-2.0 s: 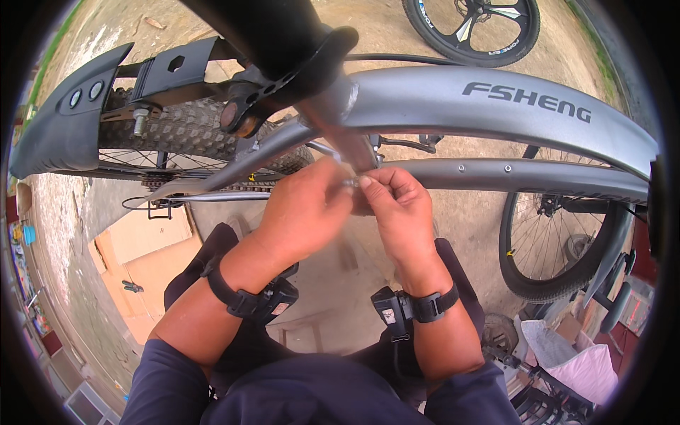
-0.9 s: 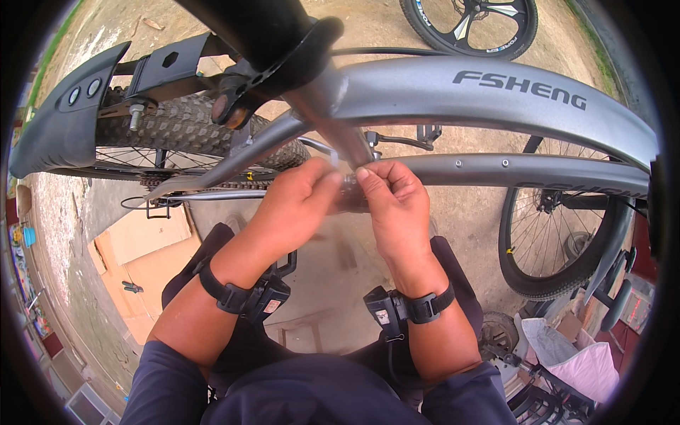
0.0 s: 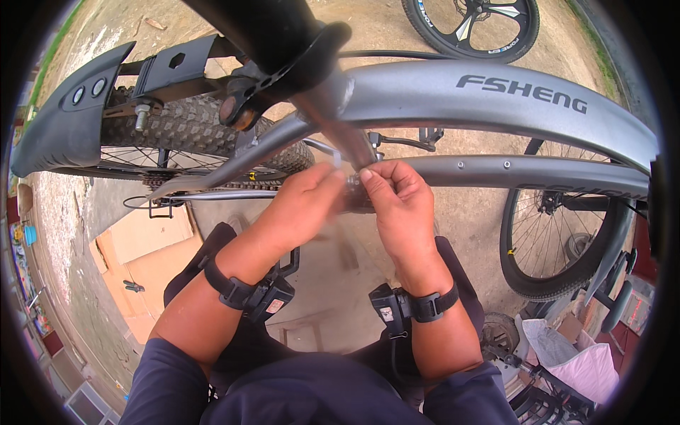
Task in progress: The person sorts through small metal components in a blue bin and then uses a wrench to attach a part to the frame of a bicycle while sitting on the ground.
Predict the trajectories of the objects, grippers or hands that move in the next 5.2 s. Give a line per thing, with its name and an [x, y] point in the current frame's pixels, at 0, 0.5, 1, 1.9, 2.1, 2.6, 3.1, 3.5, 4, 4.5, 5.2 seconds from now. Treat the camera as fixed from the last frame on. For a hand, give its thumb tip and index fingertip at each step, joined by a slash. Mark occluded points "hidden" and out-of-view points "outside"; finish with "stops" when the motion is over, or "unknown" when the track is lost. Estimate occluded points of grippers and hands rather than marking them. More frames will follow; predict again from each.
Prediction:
small metal wrench: [350, 182] [351, 182] [351, 182] [352, 182] [352, 182] [351, 182] [352, 182] [351, 182] [352, 182] [351, 181] [333, 197]
left hand: [338, 173]/[337, 193] [342, 179]/[343, 189] [340, 178]/[336, 183] [340, 183]/[337, 181] [341, 184]/[337, 178] [340, 179]/[339, 187] [339, 183]/[335, 181] [340, 179]/[340, 189] [341, 181]/[341, 187] [341, 188]/[338, 183] [317, 200]/[315, 197]

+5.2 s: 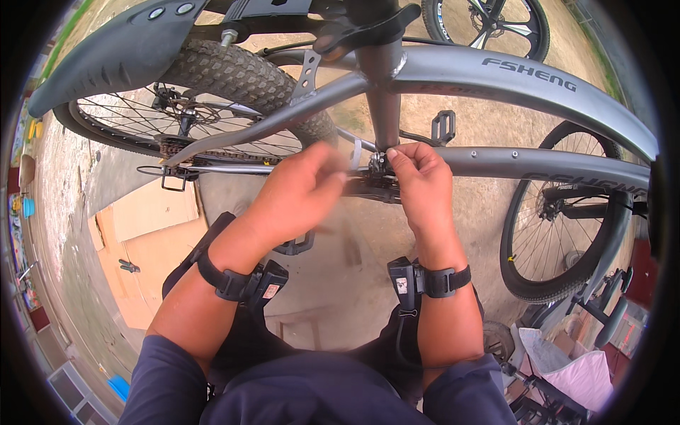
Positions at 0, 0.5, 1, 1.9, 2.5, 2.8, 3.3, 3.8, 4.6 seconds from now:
small metal wrench: [355, 175] [332, 183] [337, 187] [345, 188] [358, 178] [374, 173] [366, 173] stops
left hand: [339, 177]/[337, 174] [318, 188]/[318, 182] [325, 190]/[324, 185] [331, 194]/[329, 191] [336, 199]/[348, 174] [342, 199]/[360, 164] [346, 190]/[361, 157] [357, 156]/[361, 157] [361, 160]/[365, 163]
right hand: [393, 151]/[391, 154] [396, 142]/[396, 146] [396, 147]/[396, 150] [396, 148]/[399, 150] [402, 157]/[408, 158] [383, 178]/[389, 178] [369, 182]/[374, 183] [364, 190]/[367, 190] [364, 192]/[370, 194]

